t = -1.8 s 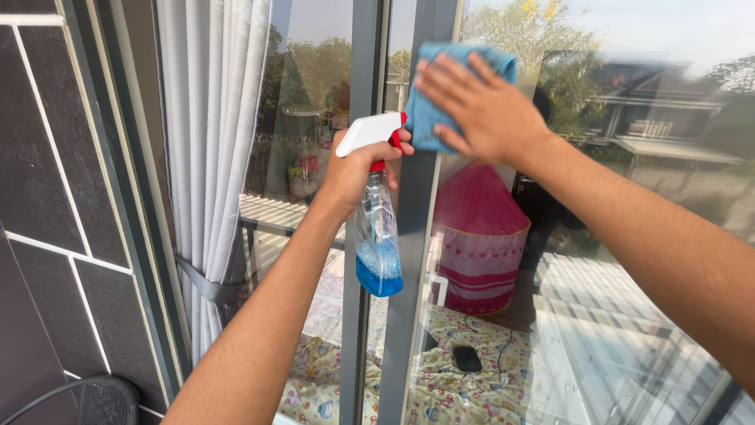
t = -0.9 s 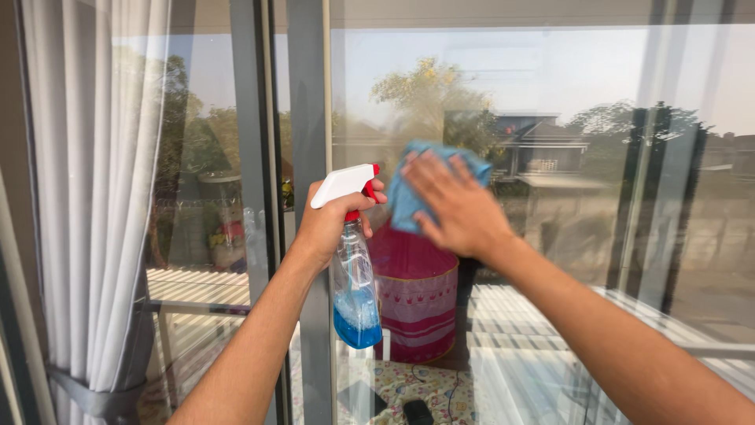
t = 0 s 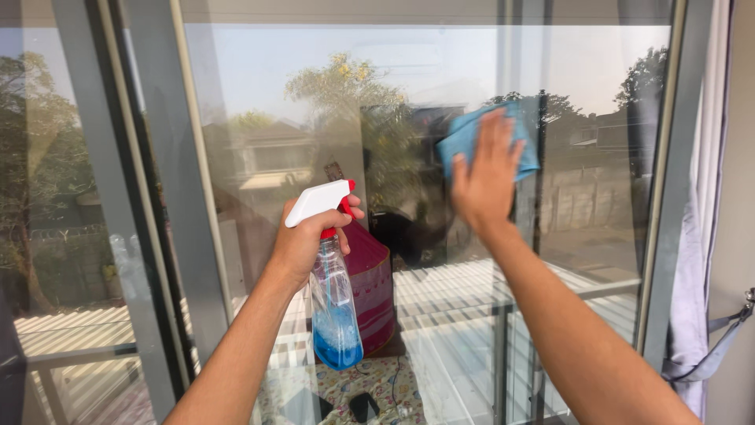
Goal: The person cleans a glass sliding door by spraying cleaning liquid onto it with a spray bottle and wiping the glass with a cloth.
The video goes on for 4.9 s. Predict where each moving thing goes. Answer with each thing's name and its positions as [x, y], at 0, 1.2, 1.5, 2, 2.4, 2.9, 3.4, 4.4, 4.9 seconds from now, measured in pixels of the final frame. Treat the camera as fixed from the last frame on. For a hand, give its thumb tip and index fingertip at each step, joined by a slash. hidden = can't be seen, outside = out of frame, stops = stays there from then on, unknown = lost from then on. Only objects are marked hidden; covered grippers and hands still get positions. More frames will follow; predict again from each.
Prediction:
clear spray bottle with white and red trigger: [332, 279] [511, 255] [568, 257] [620, 283] [620, 278] [619, 277] [620, 279] [616, 274] [611, 239]
blue cleaning cloth: [488, 145] [580, 187] [637, 190] [733, 247] [696, 227] [671, 209] [661, 269] [647, 238] [677, 151]
left hand: [341, 215]/[354, 192] [526, 194]/[529, 178] [588, 197]/[589, 187] [648, 223]/[649, 225] [648, 219]/[645, 220] [644, 222]/[644, 218] [647, 224]/[650, 216] [641, 217]/[640, 210] [635, 173]/[635, 167]
right hand: [455, 152]/[486, 112] [558, 211]/[566, 169] [636, 212]/[654, 177] [754, 246]/[745, 233] [712, 224]/[705, 205] [661, 209]/[685, 181] [635, 280]/[661, 250] [627, 250]/[659, 220] [649, 162]/[688, 123]

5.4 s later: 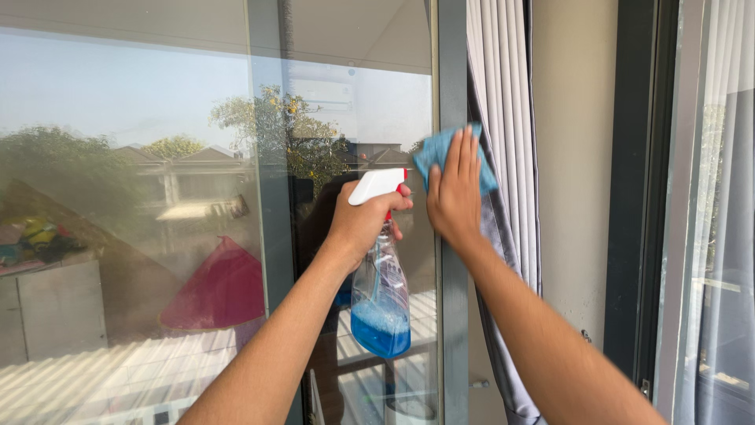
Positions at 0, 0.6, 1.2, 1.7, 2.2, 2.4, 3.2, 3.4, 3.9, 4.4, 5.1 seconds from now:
clear spray bottle with white and red trigger: [380, 267] [363, 262] [279, 283] [215, 301] [181, 293] [176, 290] [149, 295] [116, 302] [32, 329] outside outside
blue cleaning cloth: [454, 162] [445, 293] [327, 171] [374, 175] [338, 223] [365, 179] [331, 168] [225, 169] [255, 227] [76, 255] outside
left hand: [404, 200]/[408, 194] [382, 190]/[390, 184] [294, 208]/[309, 197] [238, 223]/[253, 215] [197, 219]/[214, 208] [192, 218]/[207, 207] [168, 224]/[186, 213] [131, 228]/[152, 214] [49, 245]/[75, 229] outside outside
right hand: [436, 169]/[460, 134] [426, 303]/[452, 271] [296, 200]/[306, 147] [344, 173]/[373, 138] [311, 232]/[330, 192] [334, 179]/[360, 144] [301, 166]/[331, 131] [189, 180]/[208, 131] [223, 236]/[247, 193] [33, 295]/[27, 235] outside

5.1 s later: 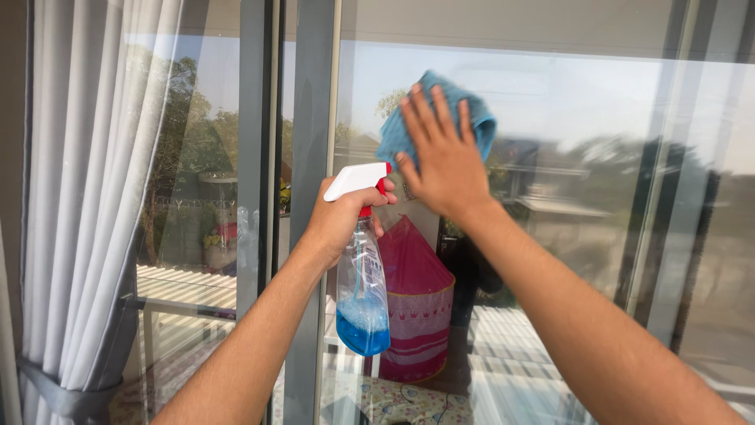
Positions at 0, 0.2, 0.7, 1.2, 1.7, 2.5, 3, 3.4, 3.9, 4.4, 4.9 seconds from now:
clear spray bottle with white and red trigger: [361, 262] [349, 258] [322, 264] [303, 270] [301, 277] [261, 338] [237, 381] outside outside outside outside
blue cleaning cloth: [438, 124] [417, 209] [500, 89] [445, 179] [374, 158] [321, 248] [310, 249] [302, 418] [293, 405] outside [420, 361]
left hand: [380, 195]/[389, 182] [370, 189]/[381, 180] [340, 192]/[348, 173] [318, 198]/[328, 184] [313, 207]/[325, 196] [269, 272]/[281, 255] [255, 320]/[265, 302] [246, 404]/[253, 390] outside outside outside
right hand: [400, 155]/[408, 99] [388, 244]/[383, 195] [457, 100]/[493, 46] [403, 212]/[407, 157] [349, 185]/[348, 140] [298, 280]/[287, 245] [285, 280]/[274, 243] outside/[265, 414] outside/[261, 401] outside [397, 376]/[408, 347]

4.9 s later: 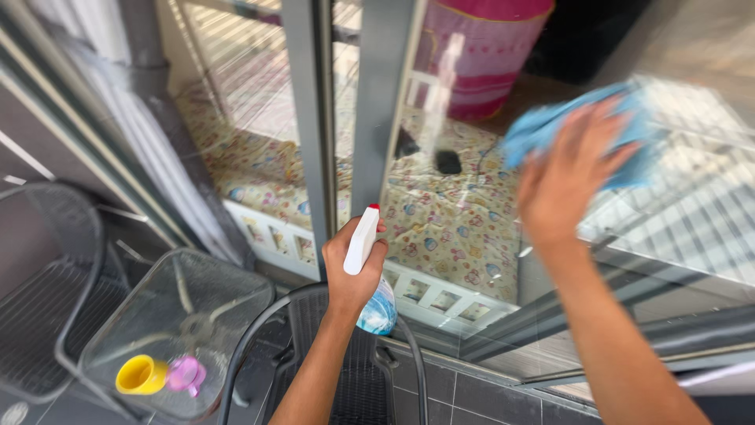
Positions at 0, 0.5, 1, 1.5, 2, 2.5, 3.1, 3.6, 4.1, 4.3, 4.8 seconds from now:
clear spray bottle with white and red trigger: [372, 274] [476, 272] [514, 276] [518, 291] [508, 286] [501, 289] [561, 308] [617, 314] [649, 319] [663, 322] [738, 357]
blue cleaning cloth: [580, 137] [669, 201] [697, 250] [684, 234] [641, 259] [638, 276] [676, 285] [693, 273] outside outside outside
left hand: [379, 240]/[381, 227] [493, 240]/[499, 223] [537, 246]/[545, 227] [541, 259]/[548, 245] [526, 257]/[532, 239] [514, 260]/[521, 247] [577, 277]/[583, 262] [633, 284]/[638, 271] [660, 290]/[672, 273] [676, 295]/[683, 277] outside
right hand: [530, 151]/[571, 114] [615, 191]/[696, 176] [646, 237]/[738, 231] [643, 222]/[674, 233] [606, 253]/[651, 251] [605, 270]/[650, 265] [657, 296]/[697, 282] [665, 273]/[694, 267] outside [744, 295]/outside outside

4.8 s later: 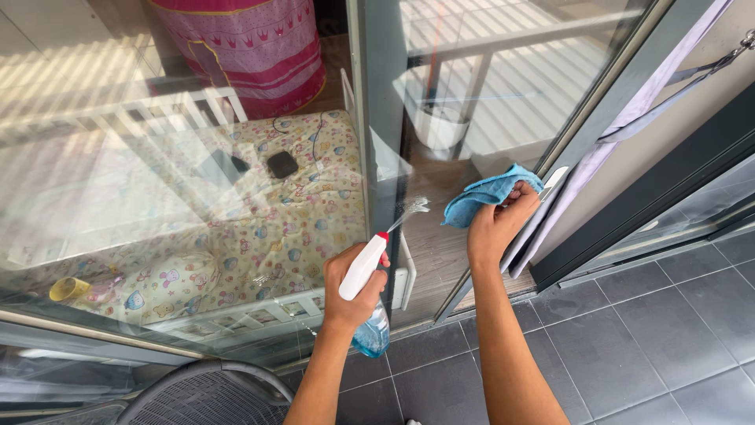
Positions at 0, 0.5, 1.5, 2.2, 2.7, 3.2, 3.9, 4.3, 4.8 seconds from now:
clear spray bottle with white and red trigger: [368, 301] [344, 279] [350, 274] [365, 268] [372, 267] [377, 272] [399, 260] stops
blue cleaning cloth: [490, 195] [401, 221] [457, 193] [417, 203] [479, 155] [474, 214] [472, 229] [469, 105] [506, 146]
left hand: [379, 271]/[386, 262] [347, 252]/[351, 225] [353, 248]/[360, 222] [370, 243]/[379, 219] [376, 240]/[387, 216] [383, 244]/[391, 221] [409, 231]/[418, 208] [408, 234]/[417, 213] [400, 234]/[412, 214]
right hand: [498, 185]/[509, 184] [389, 225]/[406, 215] [461, 193]/[477, 187] [408, 209]/[425, 200] [492, 161]/[514, 151] [489, 206]/[494, 206] [494, 220]/[492, 222] [472, 105]/[494, 96] [510, 144]/[523, 139]

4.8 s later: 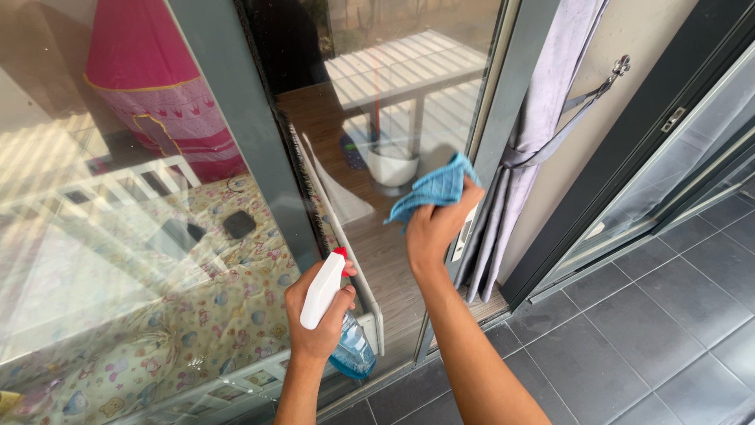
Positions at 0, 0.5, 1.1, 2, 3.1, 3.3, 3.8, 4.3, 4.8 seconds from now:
clear spray bottle with white and red trigger: [341, 319] [355, 322] [403, 286] [414, 281] [410, 307] [414, 320] [431, 334] [437, 344] [439, 347]
blue cleaning cloth: [434, 189] [491, 145] [512, 69] [516, 44] [461, 221] [466, 228] [462, 282] [458, 282] [468, 307]
left hand: [344, 288]/[353, 266] [362, 292]/[364, 262] [416, 253]/[424, 228] [427, 251]/[434, 229] [420, 278]/[426, 257] [421, 292]/[427, 269] [437, 311]/[442, 293] [441, 324]/[446, 308] [452, 319]/[455, 317]
right hand: [437, 187]/[448, 181] [501, 148]/[511, 136] [523, 85]/[542, 64] [534, 45]/outside [472, 215]/[507, 200] [478, 220]/[508, 210] [469, 270]/[493, 264] [469, 277]/[484, 276] [475, 299]/[467, 296]

